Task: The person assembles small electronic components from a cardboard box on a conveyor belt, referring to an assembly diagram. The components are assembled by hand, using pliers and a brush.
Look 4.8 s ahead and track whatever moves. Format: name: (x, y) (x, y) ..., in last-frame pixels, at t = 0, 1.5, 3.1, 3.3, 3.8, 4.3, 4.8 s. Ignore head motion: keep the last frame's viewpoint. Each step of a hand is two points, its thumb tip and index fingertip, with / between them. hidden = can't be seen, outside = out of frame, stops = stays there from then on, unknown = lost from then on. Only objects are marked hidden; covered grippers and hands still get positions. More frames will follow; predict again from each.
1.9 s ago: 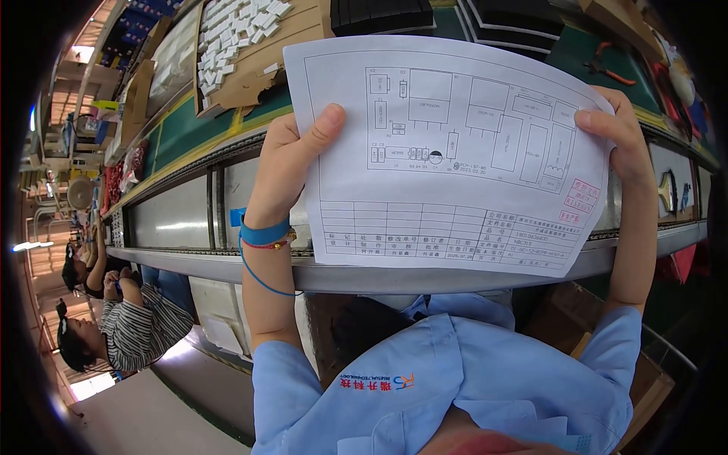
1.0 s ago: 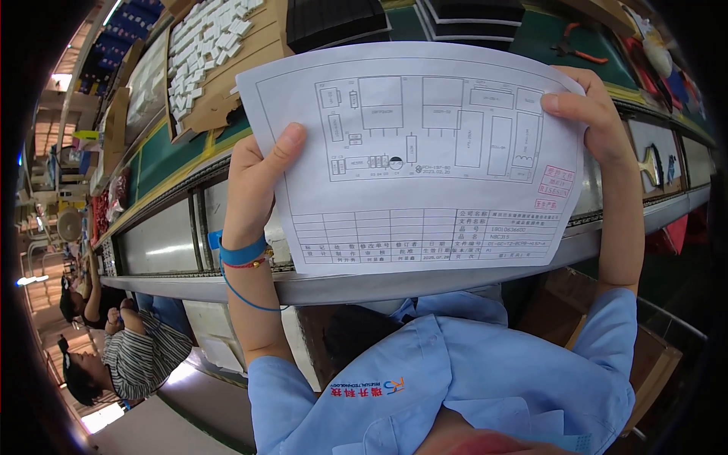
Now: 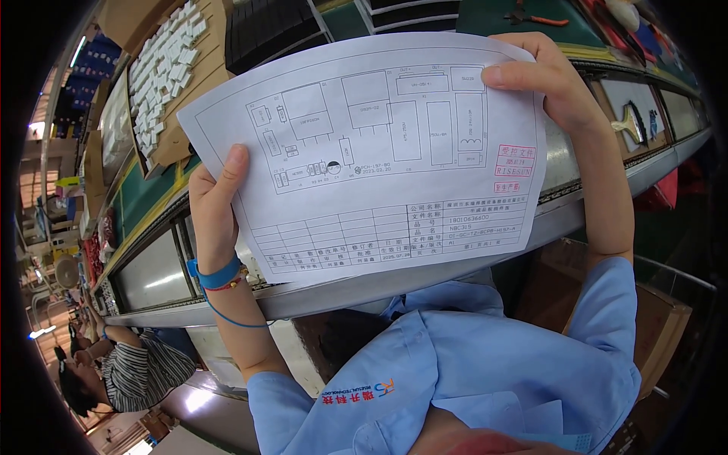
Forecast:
white paper assembly diagram: (373, 156) (367, 153) (348, 136) (352, 138) (354, 137) (378, 194) (382, 194)
left hand: (235, 149)/(253, 144) (236, 145)/(252, 140) (216, 139)/(226, 126) (215, 143)/(225, 130) (216, 139)/(225, 128) (258, 149)/(266, 138) (273, 149)/(282, 139)
right hand: (491, 79)/(473, 76) (495, 75)/(477, 71) (523, 20)/(483, 23) (521, 25)/(484, 28) (521, 22)/(484, 26) (489, 18)/outside (485, 10)/outside

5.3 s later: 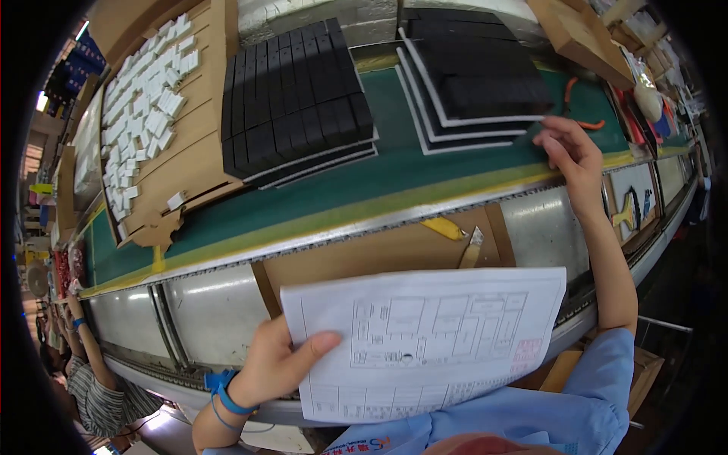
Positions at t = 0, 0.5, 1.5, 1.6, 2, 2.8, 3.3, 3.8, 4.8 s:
white paper assembly diagram: (425, 344) (410, 348) (407, 342) (407, 342) (414, 342) (421, 362) (440, 346) (443, 348) (682, 156)
left hand: (336, 341)/(333, 318) (308, 359)/(321, 343) (315, 352)/(322, 338) (315, 352)/(322, 338) (321, 346)/(321, 338) (328, 362)/(320, 350) (335, 372)/(329, 352) (341, 376)/(336, 358) (316, 320)/(309, 319)
right hand: (546, 143)/(541, 122) (555, 142)/(550, 134) (561, 143)/(555, 134) (562, 143)/(556, 135) (605, 234)/(559, 201) (529, 315)/(534, 302) (568, 282)/(567, 270) (584, 277)/(581, 261) (644, 166)/(646, 164)

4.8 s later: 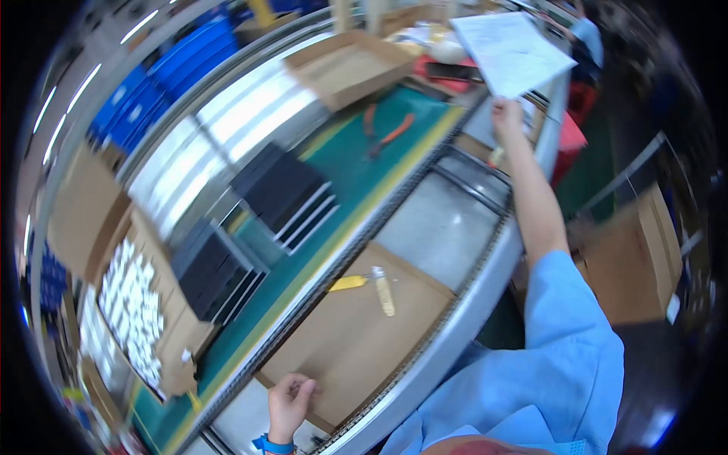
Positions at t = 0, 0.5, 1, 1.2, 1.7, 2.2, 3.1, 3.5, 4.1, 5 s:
white paper assembly diagram: (511, 52) (559, 87) (553, 84) (543, 81) (542, 86) (539, 86) (542, 108) (529, 33) (535, 43) (535, 43)
left hand: (313, 386)/(310, 389) (315, 375)/(315, 374) (452, 360)/(446, 303) (456, 360)/(449, 304) (457, 360)/(450, 302) (454, 359)/(455, 301) (461, 355)/(448, 306) (457, 351)/(440, 318) (459, 350)/(442, 317) (458, 344)/(439, 311)
right hand: (491, 96)/(492, 93) (561, 133)/(558, 128) (556, 128)/(555, 124) (559, 128)/(558, 126) (562, 128)/(560, 127) (561, 127)/(560, 126) (560, 171)/(556, 160) (525, 32)/(525, 33) (515, 79)/(513, 79) (499, 78)/(496, 78)

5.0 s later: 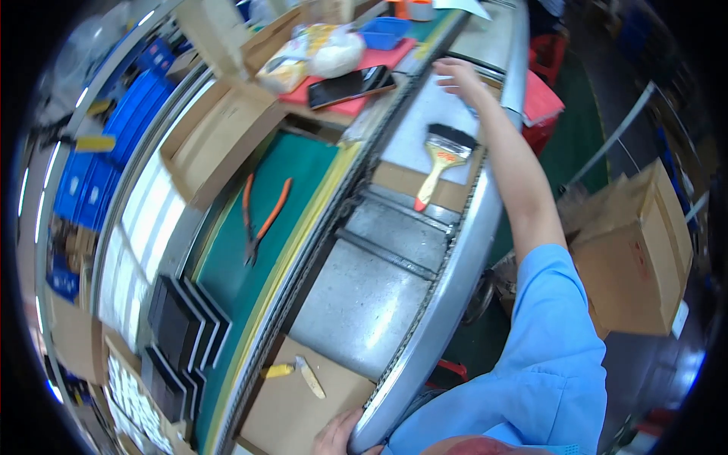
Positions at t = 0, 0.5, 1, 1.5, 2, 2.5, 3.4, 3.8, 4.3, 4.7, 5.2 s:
left hand: (376, 441)/(356, 411) (389, 439)/(367, 408) outside outside outside outside outside outside unknown
right hand: (439, 64)/(438, 63) (383, 82)/(370, 67) (273, 427)/(260, 437) (304, 446)/(289, 450) outside outside outside/(290, 448) (299, 453)/(284, 452) outside outside outside

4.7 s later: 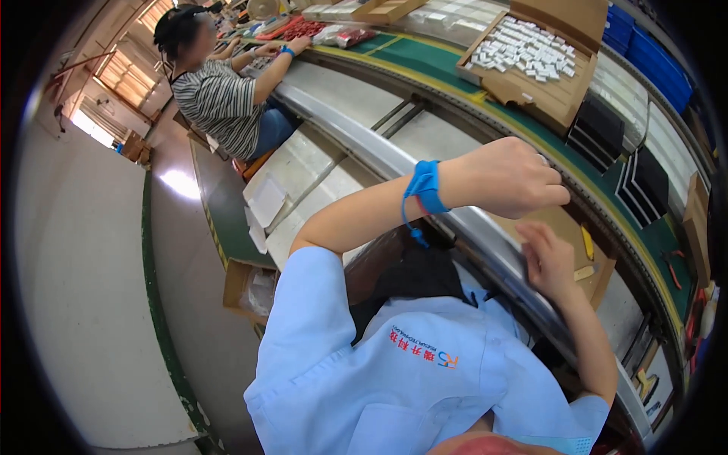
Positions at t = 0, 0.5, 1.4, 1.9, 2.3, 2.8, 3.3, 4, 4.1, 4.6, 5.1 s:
left hand: (537, 194)/(555, 189) (544, 195)/(546, 188) (533, 209)/(545, 203) (520, 209)/(530, 210) (516, 232)/(515, 228) (506, 233)/(505, 227) stops
right hand: (528, 248)/(519, 230) (545, 254)/(539, 232) (544, 239)/(542, 214) (567, 267)/(569, 247) (555, 281)/(558, 257) stops

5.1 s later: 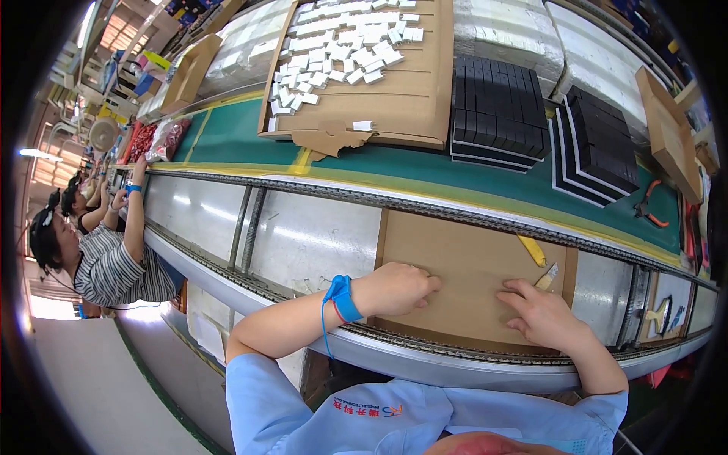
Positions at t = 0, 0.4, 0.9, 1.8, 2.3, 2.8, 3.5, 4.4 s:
left hand: (422, 305)/(429, 290) (423, 304)/(433, 288) (421, 304)/(433, 287) (421, 303)/(434, 288) (417, 302)/(431, 288) (417, 302)/(432, 287) (423, 291)/(430, 285) (429, 289)/(437, 282)
right hand: (514, 325)/(506, 298) (514, 326)/(506, 297) (515, 326)/(505, 297) (515, 324)/(507, 296) (514, 324)/(506, 298) (515, 323)/(507, 296) (524, 322)/(508, 296) (528, 284)/(528, 274)

